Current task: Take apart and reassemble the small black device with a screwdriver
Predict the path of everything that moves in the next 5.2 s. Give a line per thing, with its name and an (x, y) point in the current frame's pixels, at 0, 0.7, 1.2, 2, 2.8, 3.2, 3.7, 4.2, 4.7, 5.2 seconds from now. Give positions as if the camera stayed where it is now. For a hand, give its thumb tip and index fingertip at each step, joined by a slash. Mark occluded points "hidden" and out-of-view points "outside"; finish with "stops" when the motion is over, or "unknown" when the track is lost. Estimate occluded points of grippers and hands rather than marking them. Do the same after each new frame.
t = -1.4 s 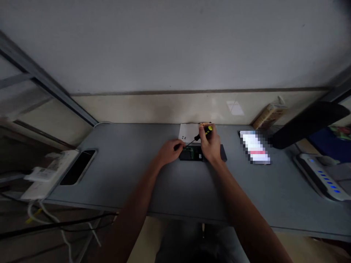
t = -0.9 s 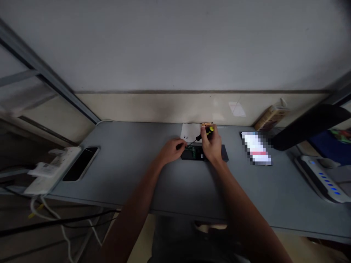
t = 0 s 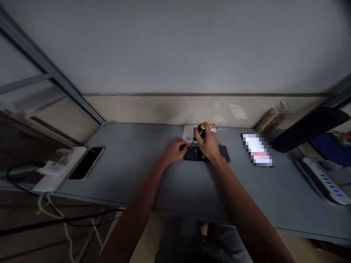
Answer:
black and yellow screwdriver: (200, 133) (199, 132) (198, 134) (220, 154) (207, 155) (230, 135) (208, 138) (217, 136) (216, 140) (217, 140)
small black device body: (195, 154) (194, 153) (195, 154) (194, 153) (197, 155) (202, 155) (202, 151) stops
black device cover: (222, 153) (222, 153) (222, 153) (212, 155) (201, 152) (203, 153) (202, 148) hidden hidden hidden
left hand: (185, 146)/(190, 148) (186, 146)/(190, 148) (186, 146)/(190, 149) (187, 161)/(191, 144) (193, 163)/(195, 142) (195, 163)/(196, 146) (195, 154)/(195, 148) (191, 144)/(188, 153) (188, 144)/(192, 145) (189, 146)/(192, 144)
right hand: (193, 128)/(196, 131) (201, 120)/(193, 123) (203, 120)/(195, 122) (220, 163)/(209, 149) (203, 163)/(198, 150) (245, 121)/(228, 128) (211, 133)/(207, 137) (228, 125)/(217, 134) (226, 126)/(216, 137) (227, 126)/(218, 137)

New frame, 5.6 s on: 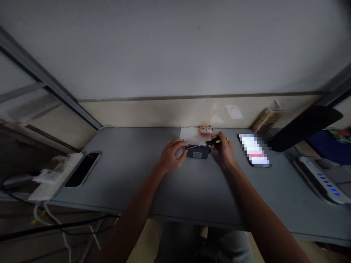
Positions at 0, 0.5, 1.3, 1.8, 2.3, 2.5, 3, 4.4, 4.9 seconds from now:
black and yellow screwdriver: (212, 142) (211, 139) (210, 139) (226, 141) (225, 143) (225, 143) (202, 140) (221, 137) (220, 139)
left hand: (186, 149)/(188, 148) (183, 149)/(188, 151) (188, 149)/(193, 147) (190, 151)/(195, 149) (196, 151)/(201, 149) (196, 152)/(202, 151) (198, 157)/(205, 153) (193, 168)/(198, 149) (188, 144)/(189, 152)
right hand: (219, 129)/(212, 139) (219, 130)/(212, 138) (218, 131)/(210, 138) (238, 126)/(229, 138) (237, 126)/(228, 139) (238, 126)/(229, 138) (203, 137)/(201, 139) (233, 126)/(222, 135) (232, 127)/(221, 137)

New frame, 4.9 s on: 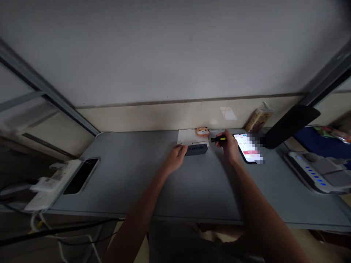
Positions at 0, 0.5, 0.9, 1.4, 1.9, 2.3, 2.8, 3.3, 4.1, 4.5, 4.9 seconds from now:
black and yellow screwdriver: (216, 140) (210, 140) (209, 141) (210, 141) (209, 141) (209, 142) (222, 137) (214, 144) (214, 145) (213, 144) (218, 145)
small black device body: (196, 150) (195, 147) (196, 148) (196, 148) (196, 149) (197, 149) (192, 149) (188, 148) stops
black device cover: (196, 151) (195, 149) (196, 149) (196, 150) (196, 150) (197, 150) (192, 150) (188, 149) (187, 147) stops
left hand: (186, 145)/(188, 153) (185, 141)/(183, 153) (185, 141)/(186, 150) (186, 142)/(187, 149) (185, 142)/(187, 149) (188, 143)/(188, 149) (184, 143)/(184, 149) (178, 141)/(182, 143) (182, 146)/(181, 143) stops
right hand: (226, 127)/(217, 137) (219, 130)/(210, 138) (216, 131)/(209, 139) (216, 131)/(210, 139) (216, 130)/(209, 139) (216, 130)/(209, 139) (231, 127)/(222, 136) (219, 132)/(214, 142) (216, 139)/(214, 144) (216, 139)/(213, 143) (220, 137)/(218, 142)

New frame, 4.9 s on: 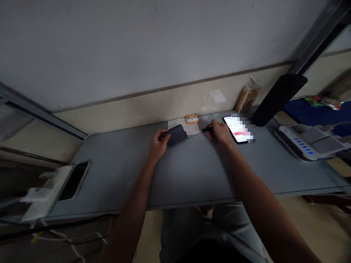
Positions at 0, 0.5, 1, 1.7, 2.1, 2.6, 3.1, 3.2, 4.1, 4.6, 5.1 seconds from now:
black and yellow screwdriver: (207, 129) (213, 124) (210, 125) (210, 125) (210, 125) (189, 128) (188, 130) (191, 127) (188, 131) (196, 124) (204, 121)
small black device body: (175, 136) (180, 140) (184, 140) (184, 141) (184, 140) (189, 140) (185, 141) (184, 141) (185, 143) (184, 140) (186, 143)
black device cover: (176, 136) (181, 142) hidden hidden hidden hidden (185, 143) (185, 143) (186, 145) (184, 139) (185, 142)
left hand: (169, 134)/(168, 132) (175, 142)/(175, 138) (183, 141)/(186, 132) (184, 141)/(187, 133) (184, 141)/(188, 134) (185, 145)/(192, 134) (175, 147)/(175, 138) (175, 146)/(176, 137) (178, 150)/(177, 141) (176, 142)/(175, 135) (180, 150)/(178, 136)
right hand: (209, 121)/(207, 126) (216, 115)/(212, 121) (214, 116)/(209, 123) (214, 114)/(210, 122) (214, 115)/(210, 122) (190, 120)/(190, 127) (189, 123)/(188, 129) (194, 119)/(191, 127) (190, 123)/(187, 131) (202, 115)/(195, 123) (212, 111)/(204, 120)

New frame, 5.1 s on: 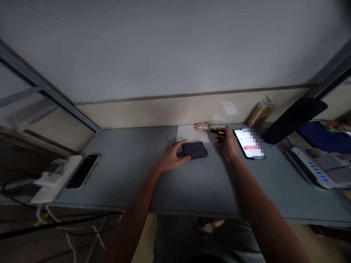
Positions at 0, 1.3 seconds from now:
black and yellow screwdriver: (216, 131) (224, 137)
left hand: (187, 157)/(187, 142) (190, 148)/(193, 139)
right hand: (226, 123)/(215, 130) (231, 124)/(226, 134)

